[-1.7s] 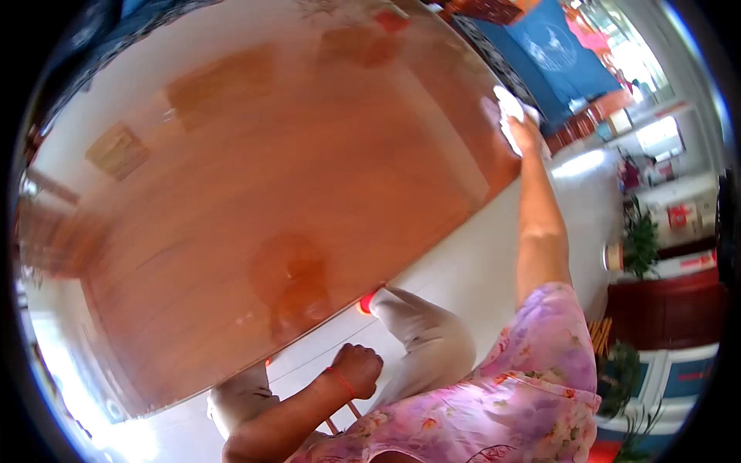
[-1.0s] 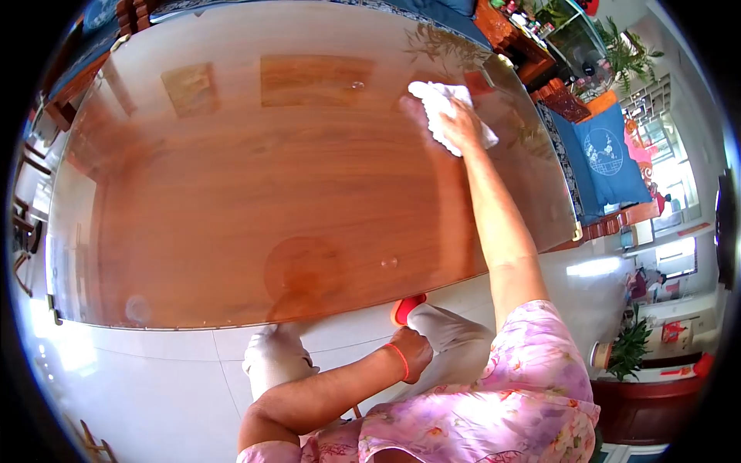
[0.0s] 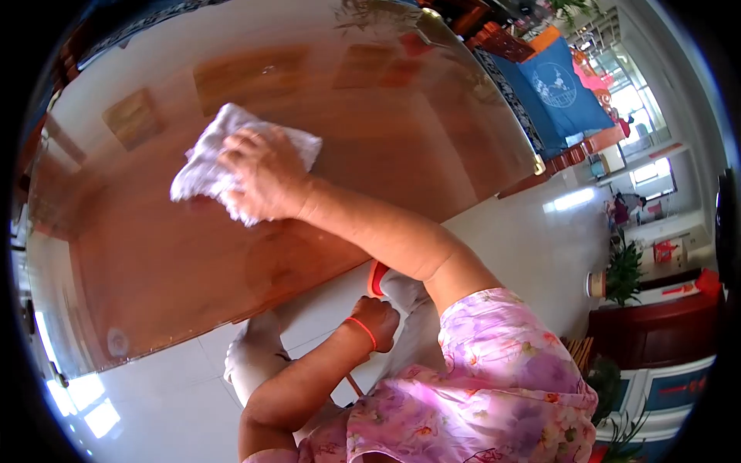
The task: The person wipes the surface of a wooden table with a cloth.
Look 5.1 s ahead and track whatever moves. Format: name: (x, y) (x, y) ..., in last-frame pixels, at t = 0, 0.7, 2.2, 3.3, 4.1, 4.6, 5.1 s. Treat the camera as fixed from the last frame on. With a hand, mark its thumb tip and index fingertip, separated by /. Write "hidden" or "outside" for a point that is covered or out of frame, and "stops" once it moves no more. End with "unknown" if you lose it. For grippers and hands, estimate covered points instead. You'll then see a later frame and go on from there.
white cleaning cloth: (237, 159) (496, 121) (362, 210) (508, 158) (502, 151) (387, 174) (297, 284)
left hand: (383, 338)/(380, 328) (402, 332)/(399, 322) (400, 415)/(394, 391) (204, 425)/(176, 420) (213, 418)/(181, 410) (221, 417)/(187, 409) (221, 421)/(191, 415)
right hand: (227, 193)/(223, 158) (490, 117)/(501, 112) (337, 241)/(335, 208) (506, 155)/(510, 152) (498, 146)/(497, 141) (372, 192)/(371, 159) (277, 320)/(271, 293)

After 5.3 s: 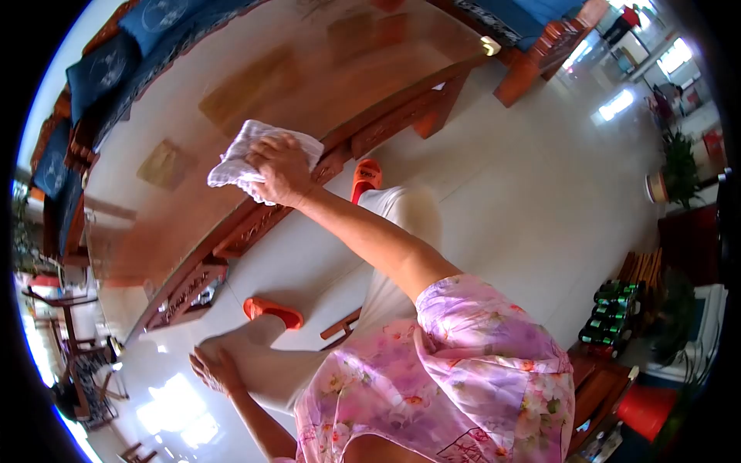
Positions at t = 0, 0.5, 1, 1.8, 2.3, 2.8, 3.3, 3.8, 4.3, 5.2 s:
white cleaning cloth: (262, 159) (421, 72) (467, 58) (280, 165) (289, 164) (242, 212) (248, 203) (215, 235) (146, 314) (130, 337)
left hand: (218, 352)/(194, 348) (214, 346)/(191, 342) (212, 341)/(191, 341) (214, 353)/(192, 350) (219, 368)/(195, 365) (247, 256)/(268, 234) (232, 198)/(245, 192) (202, 232)/(208, 229) (136, 310)/(143, 314) (127, 332)/(127, 346)
right hand: (252, 182)/(251, 163) (414, 70)/(436, 59) (453, 53)/(469, 54) (254, 189)/(286, 162) (269, 163)/(323, 145) (215, 209)/(245, 193) (319, 224)/(326, 221) (320, 185)/(322, 174) (345, 203)/(348, 192) (280, 99)/(293, 82)

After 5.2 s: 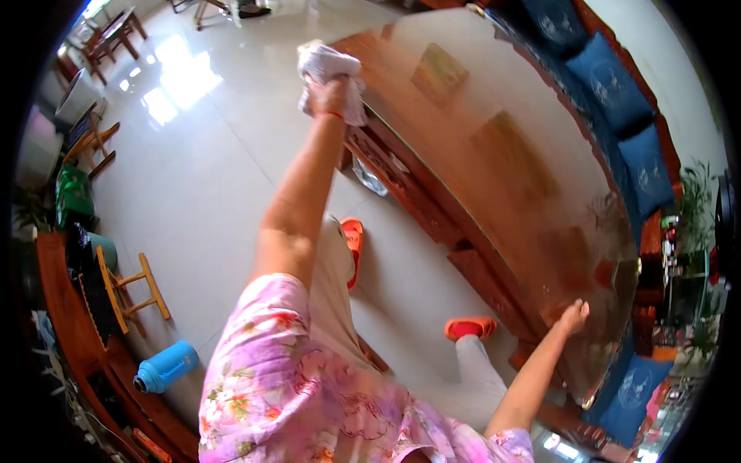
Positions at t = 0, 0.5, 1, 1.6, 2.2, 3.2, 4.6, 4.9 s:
white cleaning cloth: (331, 79) (405, 144) (481, 240) (372, 71) (393, 67) (568, 309) (440, 139) (533, 247)
left hand: (342, 78)/(312, 68) (418, 151)/(395, 128) (487, 264)/(476, 230) (394, 84)/(382, 57) (400, 80)/(404, 60) (562, 332)/(576, 311) (436, 145)/(449, 121) (527, 257)/(546, 239)
right hand: (579, 298)/(587, 301) (579, 303)/(584, 302) (477, 334)/(484, 319) (427, 302)/(428, 281) (428, 327)/(430, 306) (450, 309)/(453, 295) (417, 328)/(421, 319) (425, 336)/(427, 320)

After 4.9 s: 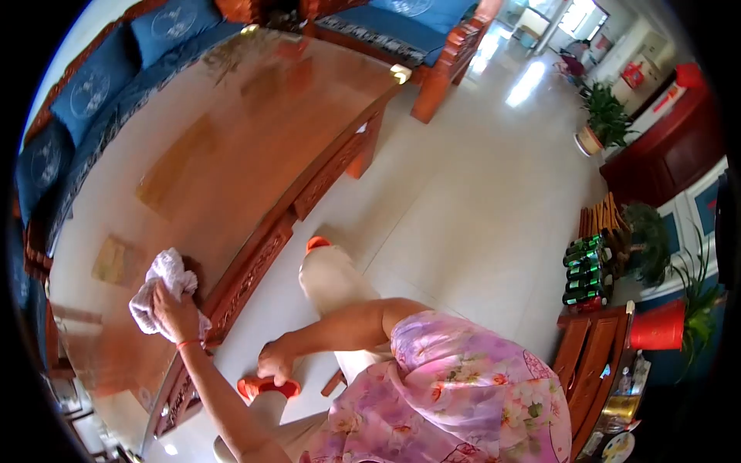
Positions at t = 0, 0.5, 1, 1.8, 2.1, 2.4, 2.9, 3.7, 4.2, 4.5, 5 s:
white cleaning cloth: (168, 294) (194, 256) (195, 251) (275, 144) (336, 99) (355, 80) (361, 73) (199, 235) (295, 106) (343, 78) (371, 65)
left hand: (179, 296)/(157, 278) (167, 267)/(155, 254) (108, 348)/(103, 337) (102, 363)/(101, 357) (103, 359)/(102, 353) (102, 345)/(101, 340) (86, 343)/(84, 338) (100, 397)/(95, 388) (93, 375)/(93, 367) (93, 355)/(93, 349) (103, 357)/(96, 352)
right hand: (282, 383)/(271, 375) (215, 273)/(206, 257) (159, 266)/(159, 237) (269, 142)/(273, 126) (330, 94)/(340, 82) (348, 73)/(363, 66) (354, 71)/(363, 60) (199, 254)/(192, 237) (284, 107)/(293, 92) (333, 78)/(349, 65) (365, 63)/(377, 64)

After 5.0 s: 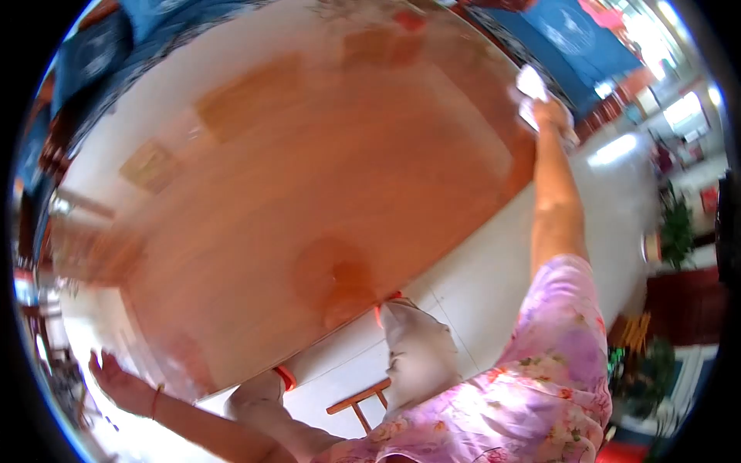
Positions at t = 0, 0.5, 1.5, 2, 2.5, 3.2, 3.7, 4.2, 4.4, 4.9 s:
white cleaning cloth: (541, 104) (496, 130) (456, 89) (394, 80) (190, 153) (151, 369) (332, 216) (327, 262) (320, 229) (186, 341)
left hand: (101, 369)/(92, 354) (96, 411)/(91, 395) (100, 418)/(93, 403) (100, 416)/(94, 402) (116, 457)/(112, 450) (195, 448)/(191, 443) (244, 447)/(241, 443) (370, 283)/(334, 244) (370, 240)/(302, 192) (205, 344)/(171, 329)
right hand: (537, 100)/(547, 106) (486, 129)/(503, 116) (450, 87)/(469, 87) (369, 77)/(399, 72) (174, 166)/(187, 139) (156, 385)/(146, 373) (307, 221)/(321, 187) (536, 233)/(511, 193) (537, 206)/(511, 185) (451, 205)/(415, 179)

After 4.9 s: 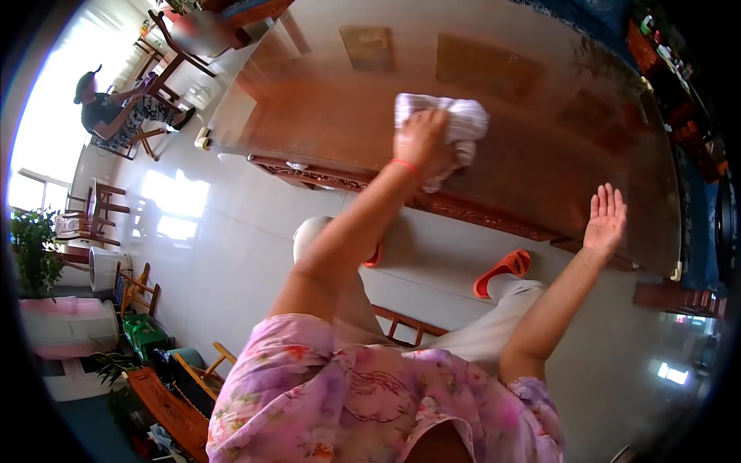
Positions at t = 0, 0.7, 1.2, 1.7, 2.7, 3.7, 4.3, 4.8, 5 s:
white cleaning cloth: (442, 134) (305, 124) (494, 176) (294, 97) (237, 127) (490, 190) (488, 134) (305, 88) (245, 119)
left hand: (452, 149)/(443, 118) (313, 124)/(306, 106) (503, 199)/(507, 170) (294, 99)/(292, 84) (241, 128)/(236, 114) (490, 220)/(501, 185) (498, 139)/(493, 117) (308, 84)/(300, 73) (248, 113)/(238, 108)
right hand: (628, 208)/(616, 188) (514, 262)/(498, 236) (436, 286)/(431, 260) (406, 272)/(404, 247) (412, 282)/(412, 259) (414, 312)/(411, 291) (418, 269)/(415, 245) (412, 259)/(409, 233) (409, 259)/(406, 234)

